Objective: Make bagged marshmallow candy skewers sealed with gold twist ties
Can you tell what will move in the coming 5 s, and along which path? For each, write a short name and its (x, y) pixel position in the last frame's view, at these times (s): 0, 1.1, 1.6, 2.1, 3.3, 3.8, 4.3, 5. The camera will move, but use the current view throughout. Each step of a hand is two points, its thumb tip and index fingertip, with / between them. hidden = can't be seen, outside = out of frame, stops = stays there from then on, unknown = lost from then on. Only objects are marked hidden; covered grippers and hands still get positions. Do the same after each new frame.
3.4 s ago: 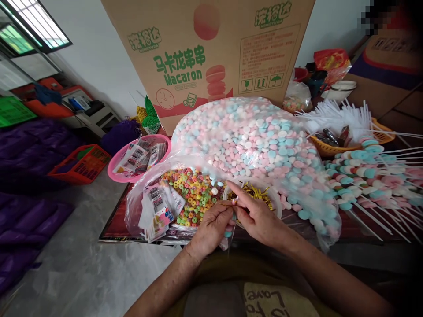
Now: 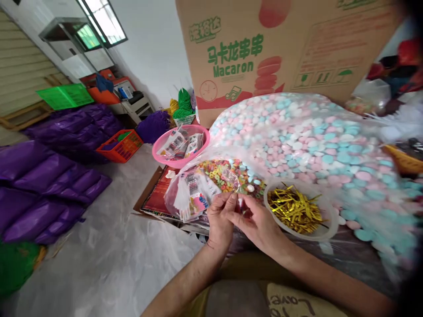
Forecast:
marshmallow candy skewer: hidden hidden hidden (295, 174) (329, 202) (317, 219) (305, 236) (295, 234)
small printed clear candy bag: (233, 195) (293, 205) (268, 196) (282, 203) (270, 206) (285, 220) (286, 239) (282, 232)
left hand: (233, 195)/(237, 199) (297, 216)/(289, 222) (263, 204)/(266, 205) (281, 216)/(276, 220) (256, 215)/(263, 204) (268, 225)/(273, 214) (297, 256)/(300, 239) (298, 249)/(293, 224)

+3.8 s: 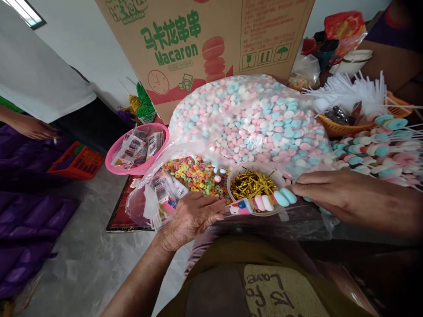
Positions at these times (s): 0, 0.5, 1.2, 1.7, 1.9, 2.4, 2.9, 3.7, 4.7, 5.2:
marshmallow candy skewer: (264, 199) (257, 217) (250, 217) (247, 218) (249, 216) (246, 209) (253, 219) (244, 215) (238, 222) (242, 221)
small printed clear candy bag: (237, 209) (241, 225) (240, 218) (232, 220) (234, 215) (229, 212) (234, 223) (236, 217) (234, 224) (239, 222)
left hand: (222, 218)/(226, 205) (249, 238)/(253, 221) (254, 229)/(249, 207) (236, 234)/(235, 227) (221, 209)/(223, 211) (231, 215)/(222, 213) (253, 248)/(234, 236) (253, 228)/(243, 212) (244, 249)/(241, 236) (257, 241)/(256, 224)

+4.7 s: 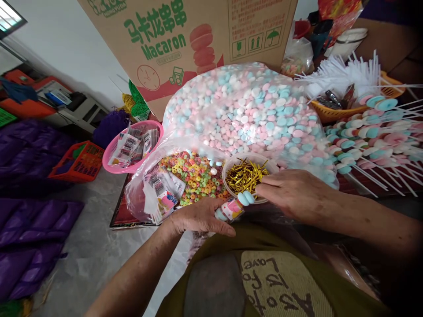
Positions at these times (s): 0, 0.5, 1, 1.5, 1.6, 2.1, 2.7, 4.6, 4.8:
marshmallow candy skewer: (232, 210) (236, 209) (231, 208) (229, 213) (228, 219) (233, 212) (232, 215) (230, 215) (225, 206)
clear plastic bowl of gold twist ties: (249, 177) (249, 177) (249, 177) (249, 177) (249, 177) (249, 177) (249, 177) (249, 177) (253, 192)
left hand: (238, 234)/(235, 223) (250, 226)/(250, 211) (233, 222)/(233, 207) (242, 244)/(236, 230) (247, 247)/(240, 231) (228, 230)/(235, 233) (217, 240)/(239, 212) unknown
right hand: (271, 194)/(267, 203) (260, 206)/(257, 212) (251, 198)/(261, 206) (245, 198)/(257, 204) (244, 202)/(255, 207) (262, 190)/(273, 200) (266, 193)/(278, 204) (242, 218)/(245, 222) (244, 207)/(254, 216)

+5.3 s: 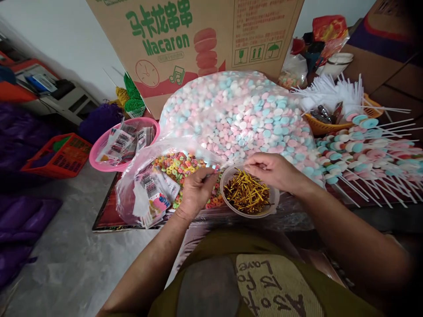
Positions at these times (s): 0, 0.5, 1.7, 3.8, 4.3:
marshmallow candy skewer: (210, 188) (207, 199) (223, 204) (221, 160) hidden
small printed clear candy bag: (210, 188) (207, 199) (223, 204) (221, 160) hidden
gold twist tie: hidden (237, 172) (230, 183) hidden hidden
left hand: (218, 177)/(219, 176) (213, 191)/(208, 189) (230, 185)/(228, 186) unknown
right hand: (242, 177)/(243, 183) (239, 176)/(238, 180) (232, 187)/(231, 157) (212, 187)/(231, 215) unknown

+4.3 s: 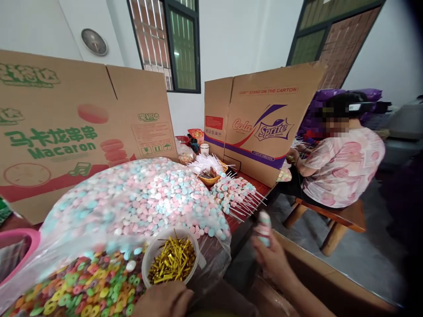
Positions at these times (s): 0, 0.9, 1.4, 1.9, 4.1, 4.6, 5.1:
small printed clear candy bag: hidden hidden outside (138, 253) (141, 257) (141, 259) (142, 260)

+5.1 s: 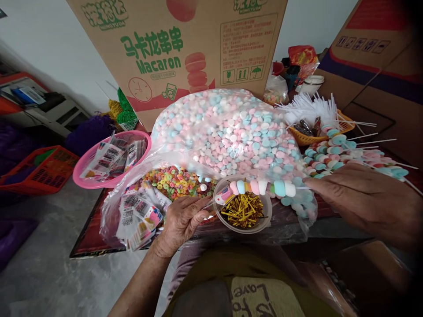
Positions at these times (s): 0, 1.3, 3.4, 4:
small printed clear candy bag: (222, 196) (228, 219) hidden (232, 224)
marshmallow candy skewer: hidden (240, 219) (234, 227) (232, 224)
left hand: (206, 213)/(211, 201) (238, 226)/(229, 218) unknown

